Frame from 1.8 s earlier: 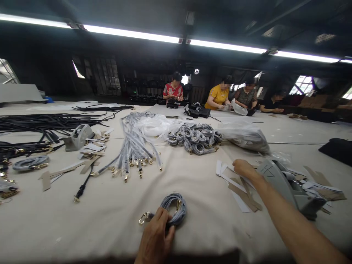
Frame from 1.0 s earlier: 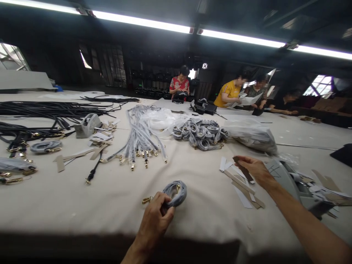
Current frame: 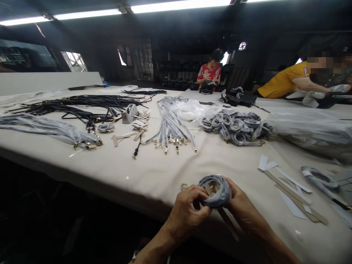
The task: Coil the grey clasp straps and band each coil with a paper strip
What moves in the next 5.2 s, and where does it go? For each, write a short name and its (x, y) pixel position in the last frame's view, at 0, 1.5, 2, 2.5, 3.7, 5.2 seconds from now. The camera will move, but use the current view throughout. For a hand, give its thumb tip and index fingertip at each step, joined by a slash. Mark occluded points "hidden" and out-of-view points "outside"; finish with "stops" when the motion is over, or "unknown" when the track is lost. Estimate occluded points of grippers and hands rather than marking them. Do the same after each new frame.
grey strap with gold clasps: (215, 191) (216, 194) (216, 193) (212, 190) (219, 199) (245, 194)
brown and white paper strip: (221, 211) (214, 195) (226, 217) (207, 201) (214, 208) (241, 193)
left hand: (206, 209)/(212, 206) (206, 209)/(209, 194) (208, 207)/(212, 198) (210, 213)/(209, 200) (202, 216)/(215, 204) (248, 194)/(235, 194)
right hand: (211, 195)/(211, 177) (218, 205)/(210, 194) (222, 206)/(216, 198) (213, 203)/(205, 192) (215, 204)/(207, 200) outside/(338, 202)

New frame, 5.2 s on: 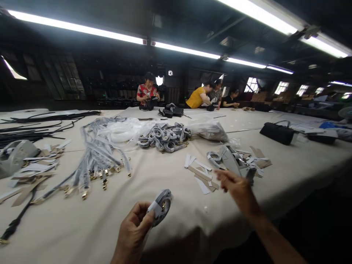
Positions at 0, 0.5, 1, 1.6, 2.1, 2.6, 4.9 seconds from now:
grey strap with gold clasps: (161, 207) (161, 207) (161, 208) (147, 209) (136, 199) (158, 132) hidden
brown and white paper strip: (155, 209) (154, 209) (154, 209) (143, 214) (134, 209) (156, 130) hidden
right hand: (217, 175)/(214, 175) (251, 159)/(252, 163) unknown

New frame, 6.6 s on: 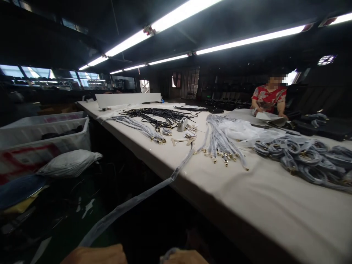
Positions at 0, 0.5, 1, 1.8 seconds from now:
grey strap with gold clasps: (202, 210) (198, 210) (201, 166) (164, 232)

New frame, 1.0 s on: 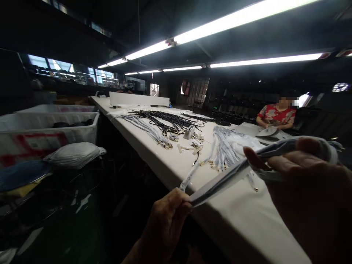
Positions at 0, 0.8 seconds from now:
grey strap with gold clasps: (225, 180) (173, 242)
left hand: (192, 208)/(196, 218) (161, 222)/(157, 232)
right hand: (291, 171)/(264, 147) (188, 263)/outside

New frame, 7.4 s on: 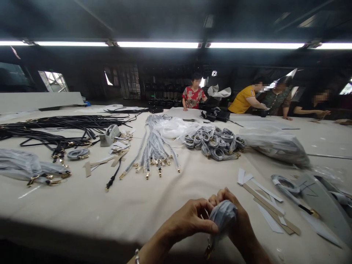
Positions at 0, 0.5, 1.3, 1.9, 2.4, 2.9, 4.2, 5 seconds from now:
grey strap with gold clasps: (223, 219) (197, 200) (198, 203) (199, 202) (198, 202) (197, 200) (181, 188) (191, 196)
brown and white paper strip: hidden hidden hidden hidden hidden hidden (243, 175) (183, 197)
left hand: (222, 233)/(215, 219) (196, 212)/(199, 213) (194, 214)/(197, 213) (193, 211)/(197, 209) (195, 209)/(196, 211) (190, 209)/(195, 207) (179, 187)/(181, 195) (186, 206)/(189, 209)
right hand: (224, 188)/(222, 206) (206, 214)/(204, 210) (204, 182)/(201, 179) (204, 164)/(202, 156) unknown

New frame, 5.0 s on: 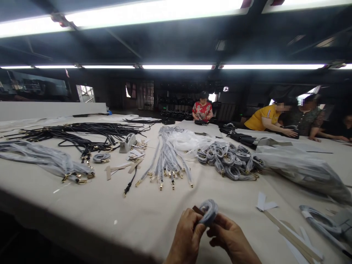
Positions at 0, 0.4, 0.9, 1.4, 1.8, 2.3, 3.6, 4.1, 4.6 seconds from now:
grey strap with gold clasps: (208, 213) (212, 218) (214, 219) (211, 221) (211, 220) (211, 222) (240, 239) (262, 247) (265, 243)
brown and white paper strip: (200, 212) (204, 211) (212, 230) (212, 229) (212, 229) hidden (232, 230) (249, 233) (251, 228)
left hand: (204, 223)/(206, 227) (204, 227)/(207, 230) (210, 229)/(213, 226) (210, 237)/(219, 238) (211, 247)/(214, 243) (211, 241)/(218, 241) (236, 229)/(230, 229) (252, 233)/(245, 234) (257, 230)/(249, 227)
right hand: (207, 219)/(205, 215) (213, 230)/(207, 220) (230, 237)/(224, 227) (219, 233)/(215, 237) (218, 238)/(215, 240) (223, 239)/(215, 240) outside outside unknown

